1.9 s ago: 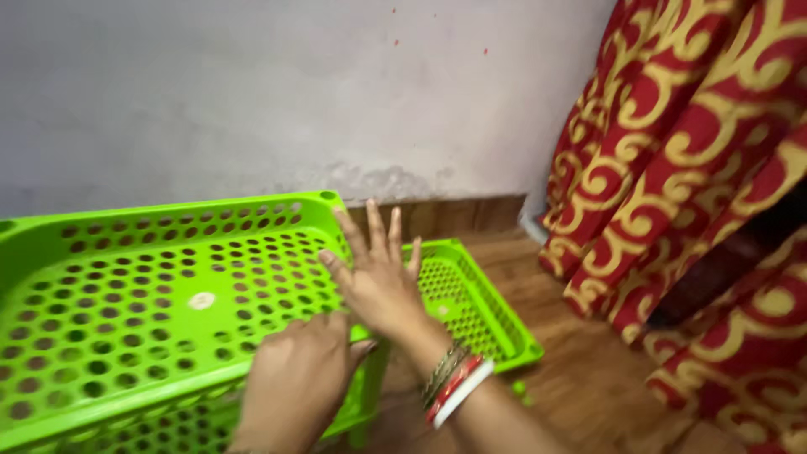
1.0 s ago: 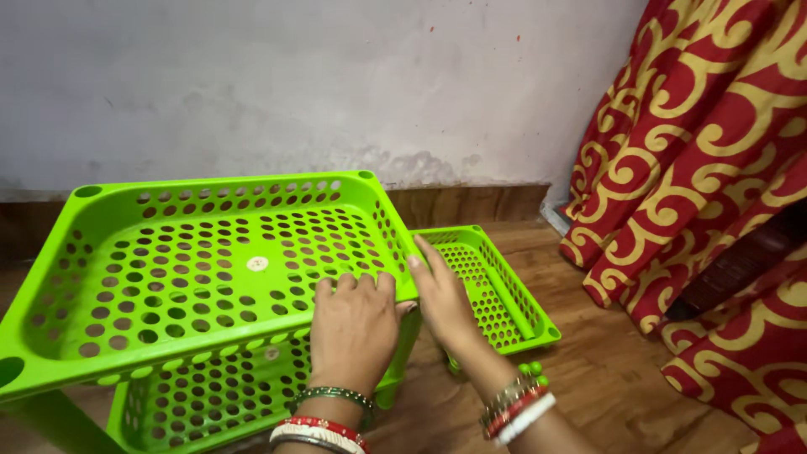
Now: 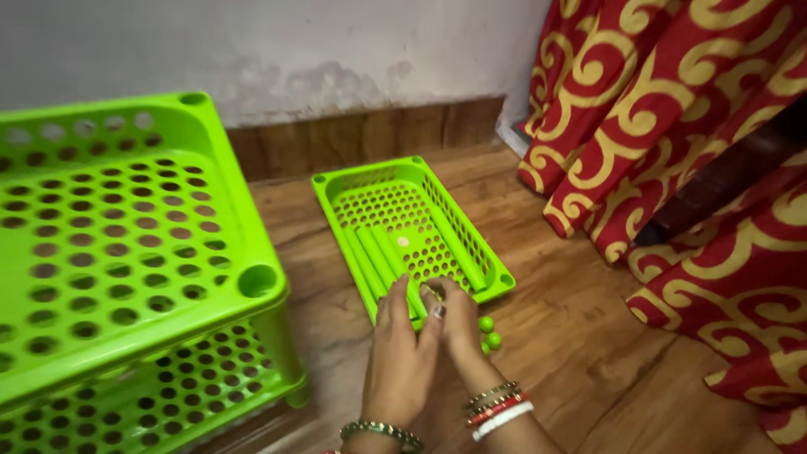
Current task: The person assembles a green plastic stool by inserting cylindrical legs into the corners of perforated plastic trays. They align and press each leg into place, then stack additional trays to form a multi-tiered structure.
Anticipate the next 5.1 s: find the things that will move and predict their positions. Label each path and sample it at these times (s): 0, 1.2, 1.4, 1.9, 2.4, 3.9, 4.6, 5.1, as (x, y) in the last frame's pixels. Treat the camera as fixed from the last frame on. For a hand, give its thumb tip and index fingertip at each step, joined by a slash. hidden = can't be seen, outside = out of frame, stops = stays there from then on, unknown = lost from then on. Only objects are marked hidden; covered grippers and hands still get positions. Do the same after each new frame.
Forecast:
green plastic tube leg: (398, 272) (398, 217) (413, 178) (326, 105) (294, 122) (278, 132) (276, 142) (239, 143)
left hand: (436, 309)/(402, 277) (406, 311)/(379, 264) (344, 324)/(334, 257) (222, 327)/(238, 256) (218, 318)/(246, 259) (213, 333)/(249, 277) (223, 339)/(241, 283) (233, 346)/(245, 288)
right hand: (422, 290)/(431, 283) (407, 275)/(396, 268) (360, 283)/(355, 248) (272, 238)/(296, 178) (251, 261)/(296, 196) (221, 239)/(298, 193) (216, 242)/(291, 207) (106, 156)/(218, 185)

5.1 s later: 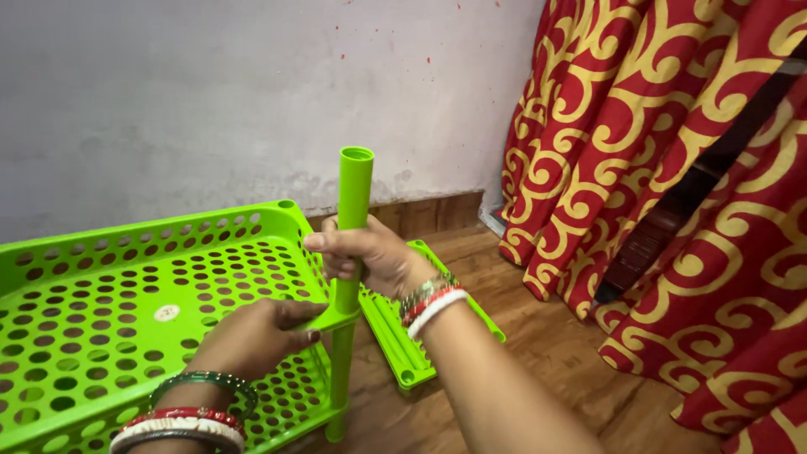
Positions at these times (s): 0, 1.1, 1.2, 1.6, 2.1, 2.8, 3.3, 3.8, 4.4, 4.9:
right hand: (312, 237)/(339, 247) (312, 210)/(321, 231) (313, 209)/(319, 227) (317, 237)/(325, 245) (304, 211)/(315, 230) (312, 161)/(326, 195) (312, 203)/(336, 231) (305, 195)/(324, 222) (312, 204)/(314, 234) (307, 229)/(324, 257)

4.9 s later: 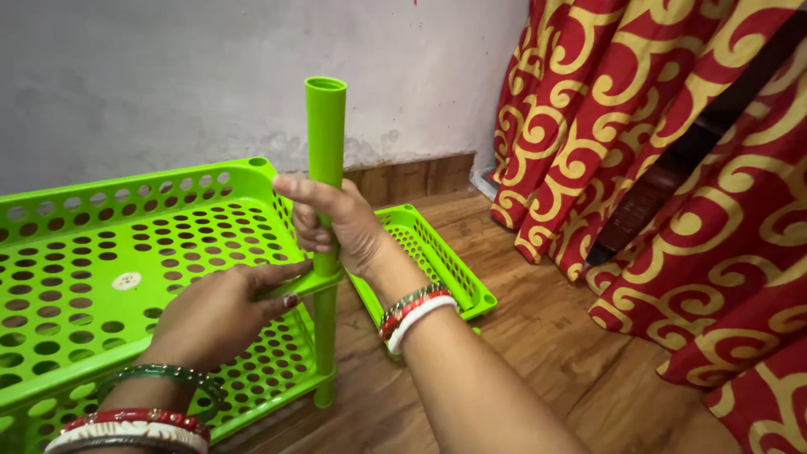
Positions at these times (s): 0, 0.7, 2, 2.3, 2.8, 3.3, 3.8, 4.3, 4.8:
green plastic tube leg: (325, 180) (331, 181) (329, 182) (330, 187) (327, 185) (335, 185) (330, 192) (339, 182) (342, 178)
left hand: (299, 304)/(304, 272) (299, 301)/(310, 270) (299, 300)/(308, 270) (300, 301)/(310, 268) (303, 301)/(313, 269) (307, 299)/(317, 264) (304, 299)/(312, 265) (310, 297)/(316, 264) (310, 295)/(319, 263)
right hand: (286, 179)/(309, 214) (290, 167)/(307, 193) (293, 141)/(306, 174) (293, 118)/(306, 149) (285, 92)/(304, 133) (295, 159)/(326, 183) (289, 171)/(317, 196) (304, 160)/(317, 193) (306, 197)/(328, 215)

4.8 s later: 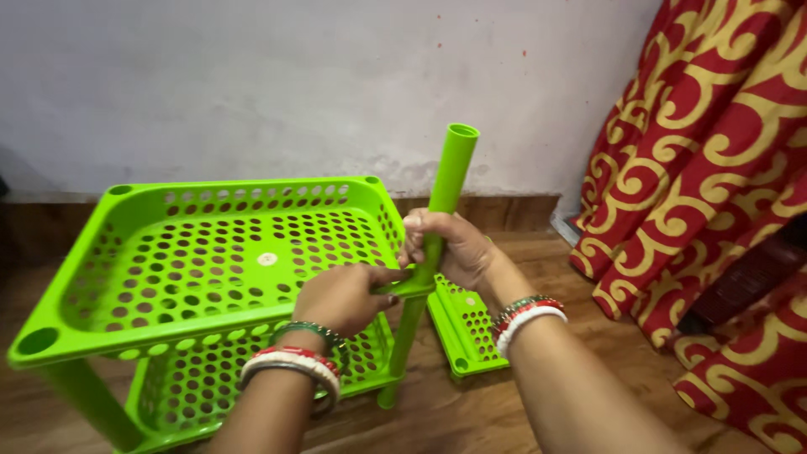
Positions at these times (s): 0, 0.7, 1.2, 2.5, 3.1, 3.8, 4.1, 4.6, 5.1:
right hand: (409, 217)/(424, 236) (400, 227)/(420, 242) (400, 209)/(407, 237) (414, 266)/(421, 244) (417, 267)/(411, 236) (404, 262)/(422, 231) (414, 257)/(416, 229) (407, 254)/(431, 229) (410, 251)/(433, 229)

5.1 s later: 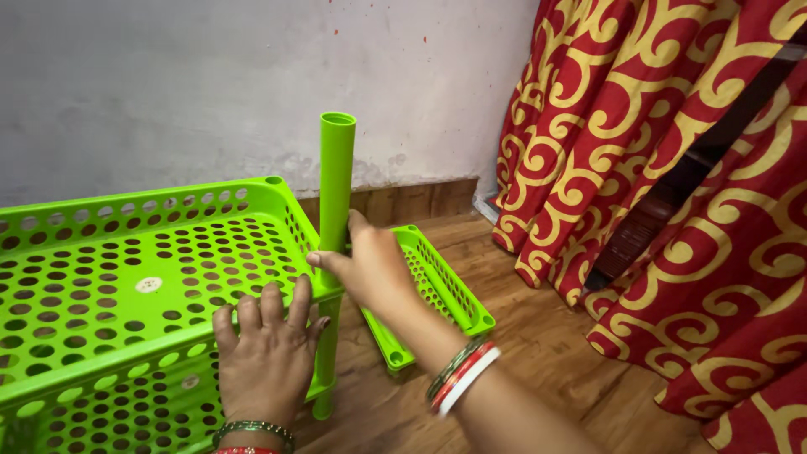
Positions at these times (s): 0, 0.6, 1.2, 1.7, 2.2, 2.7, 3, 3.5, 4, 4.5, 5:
left hand: (320, 319)/(298, 279) (328, 338)/(303, 274) (327, 342)/(305, 271) (329, 345)/(304, 269) (321, 348)/(308, 269) (326, 354)/(314, 266) (322, 356)/(312, 270) (321, 351)/(315, 267) (317, 351)/(314, 266) (319, 350)/(315, 265) (312, 347)/(314, 265)
right hand: (311, 257)/(336, 230) (320, 261)/(321, 232) (306, 257)/(335, 236) (310, 253)/(336, 232) (308, 251)/(335, 237) (318, 240)/(327, 214) (308, 239)/(340, 221) (327, 246)/(330, 218) (313, 246)/(337, 215) (313, 232)/(342, 210) (321, 252)/(327, 214)

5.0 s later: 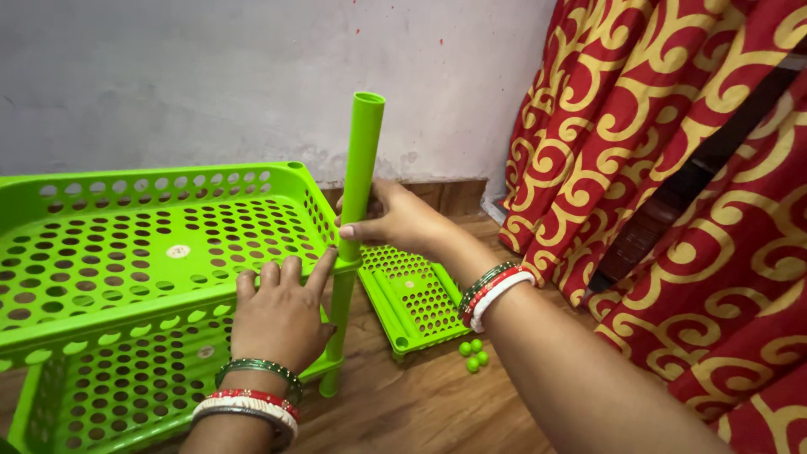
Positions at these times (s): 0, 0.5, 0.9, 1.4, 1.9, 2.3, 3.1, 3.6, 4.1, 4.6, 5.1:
left hand: (326, 325)/(331, 245) (317, 309)/(332, 245) (315, 317)/(331, 244) (309, 301)/(331, 246) (317, 305)/(332, 244) (320, 298)/(331, 245) (320, 300)/(332, 249) (318, 299)/(331, 248) (319, 297)/(331, 251) (312, 308)/(331, 248) (319, 303)/(335, 247)
right hand: (340, 232)/(345, 198) (333, 221)/(365, 208) (339, 222)/(342, 198) (327, 219)/(361, 206) (341, 232)/(354, 201) (332, 233)/(363, 218) (333, 227)/(365, 208) (339, 232)/(353, 207) (336, 232)/(351, 210) (334, 227)/(361, 210) (339, 232)/(351, 210)

